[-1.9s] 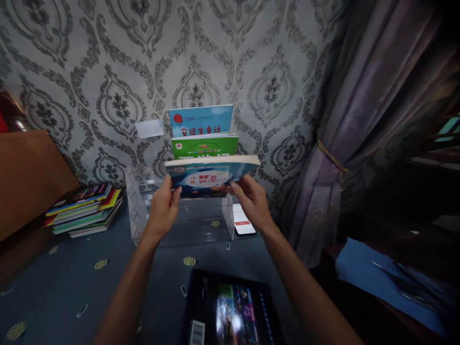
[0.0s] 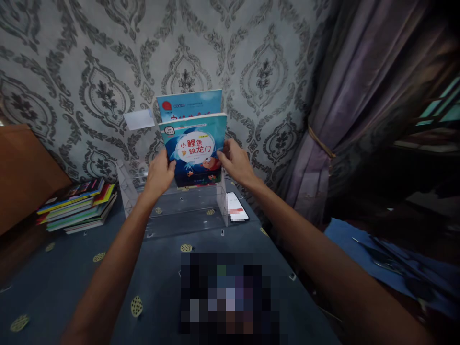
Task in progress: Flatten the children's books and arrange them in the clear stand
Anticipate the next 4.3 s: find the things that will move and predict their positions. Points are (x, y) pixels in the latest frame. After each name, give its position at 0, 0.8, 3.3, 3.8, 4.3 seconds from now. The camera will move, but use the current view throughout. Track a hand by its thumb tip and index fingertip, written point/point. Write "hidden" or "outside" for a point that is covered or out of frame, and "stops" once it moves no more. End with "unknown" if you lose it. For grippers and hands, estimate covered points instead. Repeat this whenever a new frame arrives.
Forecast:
dark navy military sports book: (226, 303) (226, 303) (226, 303) (207, 292) (214, 301)
right hand: (215, 151)/(217, 149) (220, 166)/(215, 157) (224, 196)/(220, 184) (211, 248)/(203, 245) (212, 245)/(206, 243)

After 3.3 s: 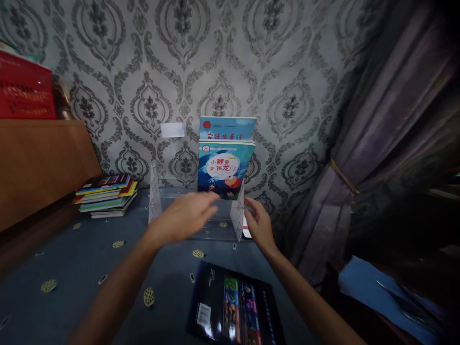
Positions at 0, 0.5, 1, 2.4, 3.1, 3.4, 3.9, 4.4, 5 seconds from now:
dark navy military sports book: (236, 309) (226, 295) (231, 307) (223, 306) (225, 307) (226, 307) (227, 310) (227, 310) (227, 301)
right hand: (244, 209)/(240, 198) (224, 258)/(216, 253) (225, 254)/(219, 252) (242, 261)/(238, 270) (238, 260)/(230, 255) (239, 256)/(232, 249) (246, 249)/(240, 239) (244, 249)/(237, 241) (244, 250)/(236, 243)

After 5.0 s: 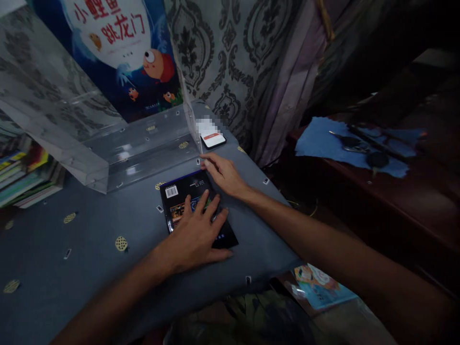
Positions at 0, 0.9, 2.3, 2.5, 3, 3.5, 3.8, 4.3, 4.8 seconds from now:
dark navy military sports book: (195, 213) (182, 202) (181, 207) stops
left hand: (232, 254)/(228, 211) (214, 231)/(211, 199) (179, 183)/(192, 171) (180, 183)/(191, 172) (199, 220)/(213, 221) (192, 237)/(211, 231) (167, 247)/(186, 241) (163, 224)/(160, 207) (152, 204)/(143, 192)
right hand: (204, 160)/(196, 158) (194, 165)/(186, 162) (197, 166)/(186, 161) (197, 166)/(186, 161) (195, 166)/(185, 161) (195, 168)/(184, 162) (195, 169)/(185, 162) (191, 179)/(183, 171) (185, 189)/(178, 177)

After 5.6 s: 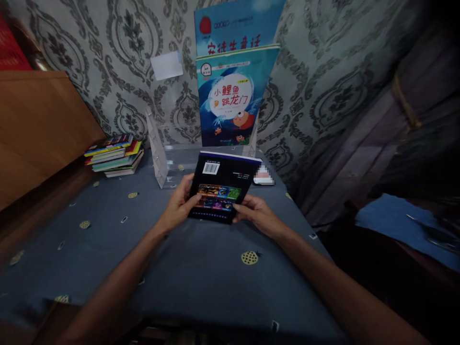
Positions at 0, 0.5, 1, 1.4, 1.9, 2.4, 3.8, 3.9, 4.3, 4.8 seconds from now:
dark navy military sports book: (221, 188) (209, 227) (213, 223) (213, 224) (214, 224) (213, 222) (196, 222) stops
left hand: (203, 193)/(201, 175) (192, 222)/(207, 212) (199, 211)/(205, 201) (200, 207)/(205, 200) (200, 206)/(205, 199) (222, 229)/(239, 227) (227, 220)/(218, 215) (226, 219)/(217, 216) stops
right hand: (232, 205)/(226, 202) (234, 216)/(216, 212) (230, 210)/(218, 208) (210, 212)/(204, 204) (231, 202)/(222, 192) (232, 200)/(222, 190) (239, 195)/(227, 188) (238, 194)/(228, 188) (240, 192)/(230, 186) (243, 190)/(233, 184)

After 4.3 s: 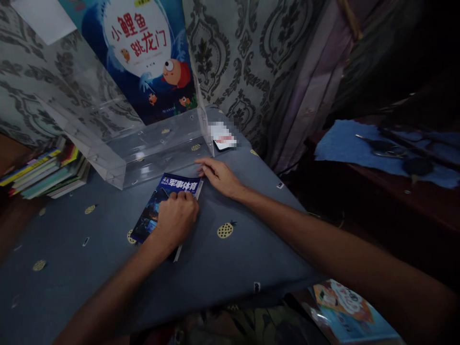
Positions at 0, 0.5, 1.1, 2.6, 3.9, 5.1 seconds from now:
dark navy military sports book: (167, 213) (166, 213) (170, 215) (169, 210) (170, 213) (167, 182)
left hand: (192, 199)/(186, 203) (193, 200)/(187, 204) (174, 227)/(169, 211) (174, 244)/(179, 230) (146, 196)/(149, 193) (122, 175)/(143, 176)
right hand: (203, 167)/(191, 163) (203, 164)/(191, 161) (192, 186)/(186, 183) (182, 210)/(174, 193) (196, 246)/(173, 196) (192, 188)/(185, 161)

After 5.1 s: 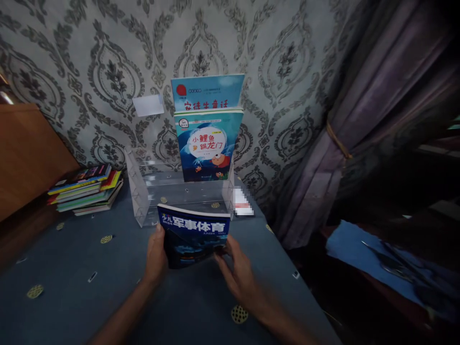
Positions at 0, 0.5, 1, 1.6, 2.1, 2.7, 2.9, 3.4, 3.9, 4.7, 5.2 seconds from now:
dark navy military sports book: (193, 237) (198, 243) (197, 238) (199, 231) (202, 167) (211, 168) (209, 171) (206, 176) stops
right hand: (217, 254)/(216, 227) (218, 255)/(218, 232) (218, 252)/(216, 229) (221, 240)/(219, 223) (231, 183)/(224, 168) (232, 173)/(223, 166) (228, 176)/(221, 169) (225, 180)/(220, 179) (228, 180)/(227, 165) stops

